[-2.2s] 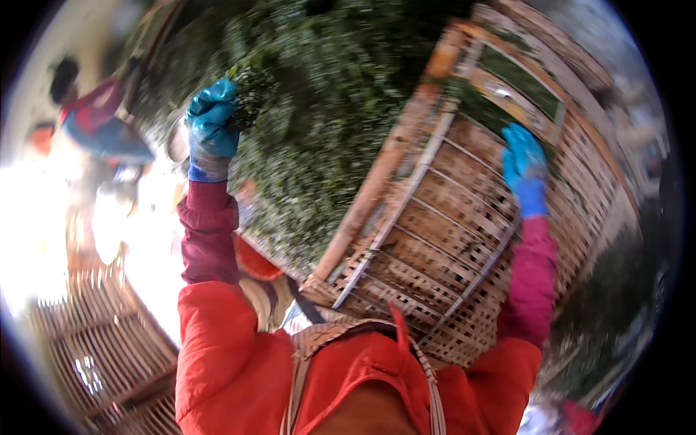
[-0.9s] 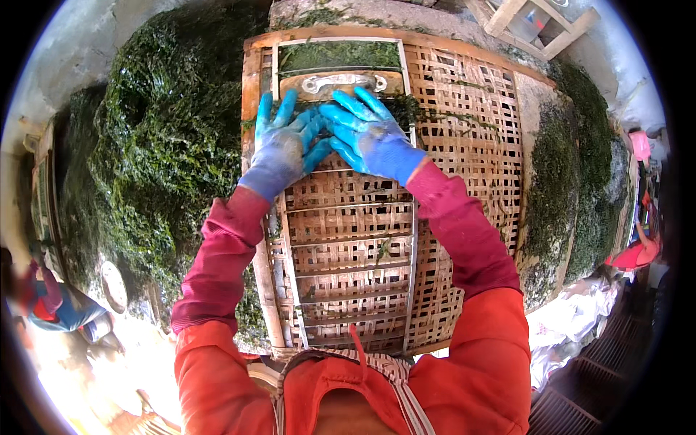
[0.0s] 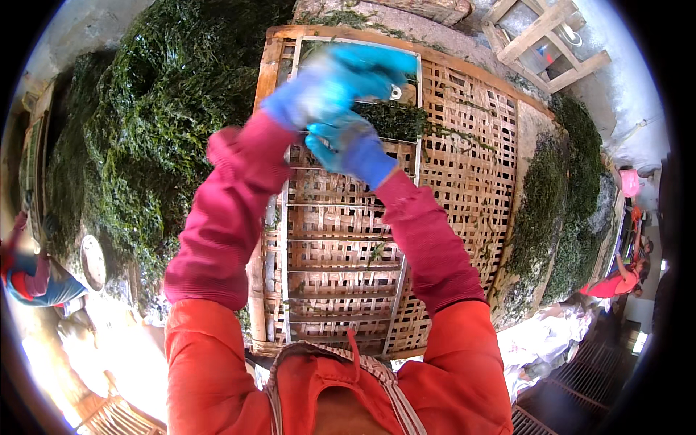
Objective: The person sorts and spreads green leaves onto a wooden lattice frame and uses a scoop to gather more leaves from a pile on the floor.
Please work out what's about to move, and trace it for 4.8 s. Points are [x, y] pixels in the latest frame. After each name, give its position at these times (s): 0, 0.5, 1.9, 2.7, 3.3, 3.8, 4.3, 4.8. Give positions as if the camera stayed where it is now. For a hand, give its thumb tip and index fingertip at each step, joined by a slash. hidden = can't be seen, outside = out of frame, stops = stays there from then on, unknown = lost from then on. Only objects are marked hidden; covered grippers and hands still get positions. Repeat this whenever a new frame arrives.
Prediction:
handful of green leaves: [375, 120] [343, 117] [351, 115] stops
small tuft of green leaves: hidden hidden hidden hidden [193, 249] [112, 162] hidden hidden
left hand: [378, 95]/[394, 67] [319, 138]/[325, 107] [318, 138]/[313, 109] [313, 134]/[310, 113] [191, 243]/[184, 227] [83, 160]/[85, 138] [296, 109]/[296, 86] [239, 128]/[228, 112]
right hand: [315, 143]/[324, 141] [364, 139]/[368, 119] [410, 113]/[425, 102] [385, 139]/[383, 117] [390, 131]/[388, 109] [391, 135]/[394, 111] [400, 140]/[428, 107] [336, 142]/[323, 112]

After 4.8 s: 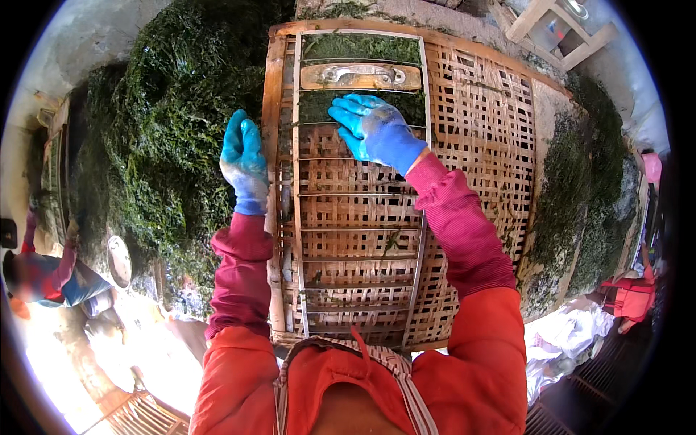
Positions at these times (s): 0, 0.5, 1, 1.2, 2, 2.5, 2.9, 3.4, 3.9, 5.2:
wooden press block with metal handle: [360, 76] [370, 76] [360, 99] [356, 110] stops
bunch of green leaves: hidden hidden hidden hidden [146, 181] [119, 93] [104, 170] [200, 141] [132, 149] [249, 240]
left hand: [248, 126]/[237, 112] [331, 78]/[329, 56] [363, 103]/[365, 91] [341, 125]/[318, 91] [117, 199]/[113, 186] [96, 163]/[90, 154] [202, 235]/[189, 210] [192, 191]/[192, 177] [98, 185]/[106, 168] [205, 207]/[251, 183]
right hand: [345, 131]/[329, 103] [406, 126]/[411, 109] [385, 65]/[389, 44] [375, 69]/[379, 48] [232, 171]/[236, 115] [138, 152]/[137, 141] [49, 136]/[52, 141] [199, 130]/[208, 127] [157, 161]/[157, 145] [235, 264]/[235, 242]

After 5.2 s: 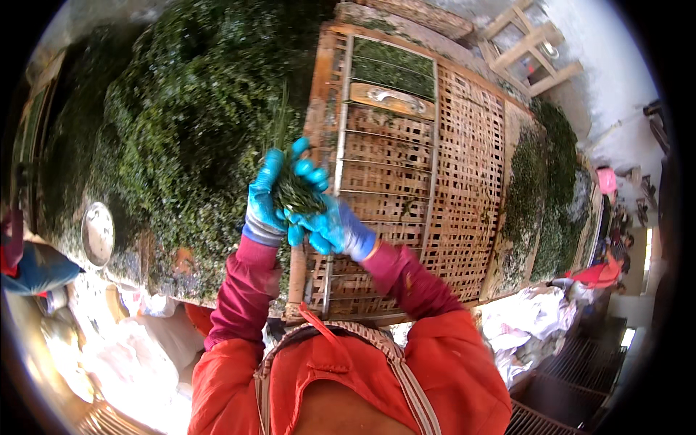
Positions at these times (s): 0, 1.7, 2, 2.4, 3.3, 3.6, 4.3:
bunch of green leaves: [296, 191] [356, 114] [356, 114] [356, 114] [378, 125] [364, 127] [406, 133]
handful of green leaves: hidden [226, 215] [172, 225] [258, 104] hidden hidden hidden
left hand: [262, 151]/[307, 139] [229, 221]/[216, 204] [159, 240]/[151, 212] [239, 98]/[270, 57] [361, 147]/[364, 124] [349, 146]/[348, 122] [387, 129]/[387, 128]
right hand: [301, 202]/[289, 187] [402, 137]/[396, 120] [402, 138]/[396, 122] [394, 143]/[387, 125] [407, 141]/[402, 124] [392, 144]/[386, 127] [345, 144]/[343, 131]

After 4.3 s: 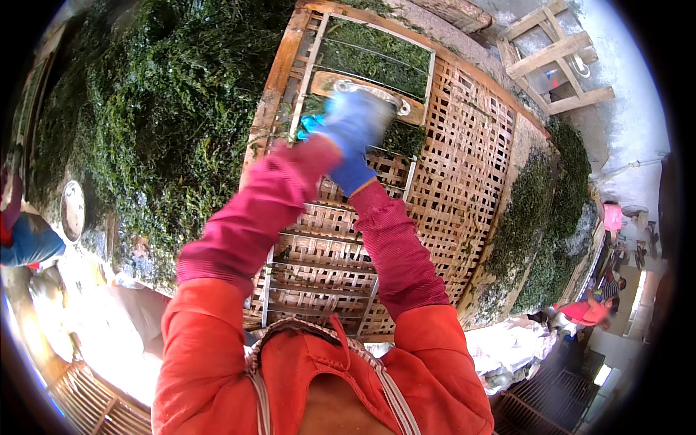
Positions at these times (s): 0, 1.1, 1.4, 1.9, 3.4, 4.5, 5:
bunch of green leaves: [394, 136] [357, 123] [361, 123] [369, 124] [361, 123] [423, 137] [423, 137]
left hand: [366, 129]/[367, 127] [189, 199]/[176, 176] [322, 161]/[330, 124] [389, 175]/[399, 141] [305, 146]/[315, 124] [315, 137]/[324, 114] [328, 139]/[338, 105]
right hand: [315, 141]/[317, 125] [407, 136]/[406, 122] [388, 153]/[389, 133] [424, 160]/[433, 122] [379, 150]/[382, 135] [435, 142]/[440, 127] [362, 153]/[376, 126]

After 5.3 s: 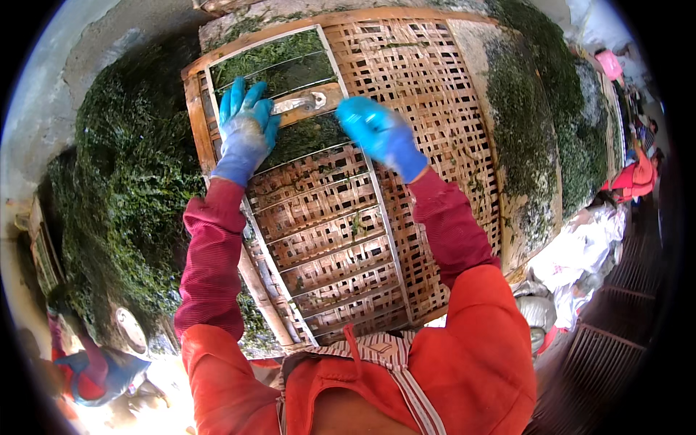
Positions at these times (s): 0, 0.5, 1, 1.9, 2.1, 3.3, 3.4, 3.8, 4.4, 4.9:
wooden press block with metal handle: [294, 107] [294, 124] [294, 143] stops
bunch of green leaves: hidden hidden [154, 234] [102, 204] [137, 231] [111, 217] [128, 229] [126, 189] [266, 231] [315, 168]
left hand: [271, 118]/[267, 106] [310, 135]/[306, 116] [185, 243]/[174, 228] [73, 276]/[55, 255] [139, 269]/[117, 261] [89, 252]/[76, 235] [108, 250]/[95, 246] [178, 290]/[181, 273] [202, 216]/[217, 187] [278, 167]/[240, 136]
right hand: [351, 126]/[348, 109] [297, 101]/[295, 78] [417, 197]/[416, 178] [117, 257]/[111, 226] [106, 240]/[118, 240] [118, 246]/[113, 243] [109, 236]/[107, 232] [69, 185]/[66, 173] [282, 252]/[283, 226] [342, 159]/[338, 147]

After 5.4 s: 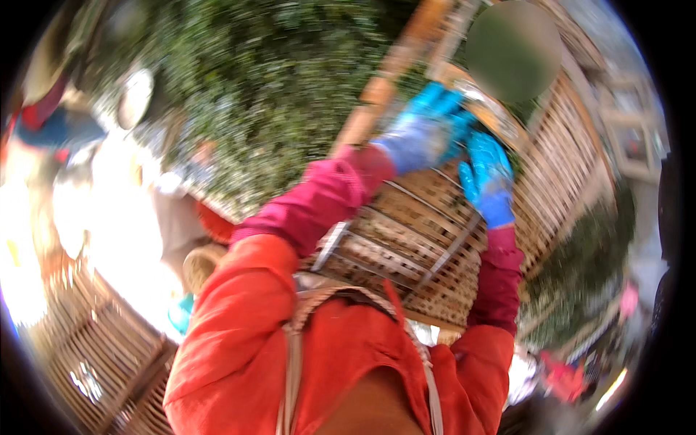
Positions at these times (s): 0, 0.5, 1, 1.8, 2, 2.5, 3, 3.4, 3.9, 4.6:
bunch of green leaves: [468, 136] [438, 104] [438, 104] [459, 130] [460, 132] [444, 118] [437, 109] [477, 143] [472, 141] [449, 124]
handful of green leaves: hidden [260, 139] [186, 80] hidden hidden hidden hidden hidden hidden hidden
left hand: [450, 150]/[464, 125] [252, 133]/[245, 122] [166, 89]/[157, 52] [443, 151]/[460, 130] [441, 147]/[455, 120] [389, 104]/[418, 60] [478, 148]/[480, 143] [420, 132]/[449, 111] [471, 168]/[482, 152] [429, 135]/[448, 113]
right hand: [482, 160]/[489, 137] [476, 154]/[478, 135] [472, 156]/[475, 136] [471, 169]/[476, 153] [476, 166]/[483, 150] [449, 147]/[459, 121] [412, 137]/[415, 119] [415, 134]/[421, 113] [506, 177]/[526, 152] [475, 166]/[477, 148]

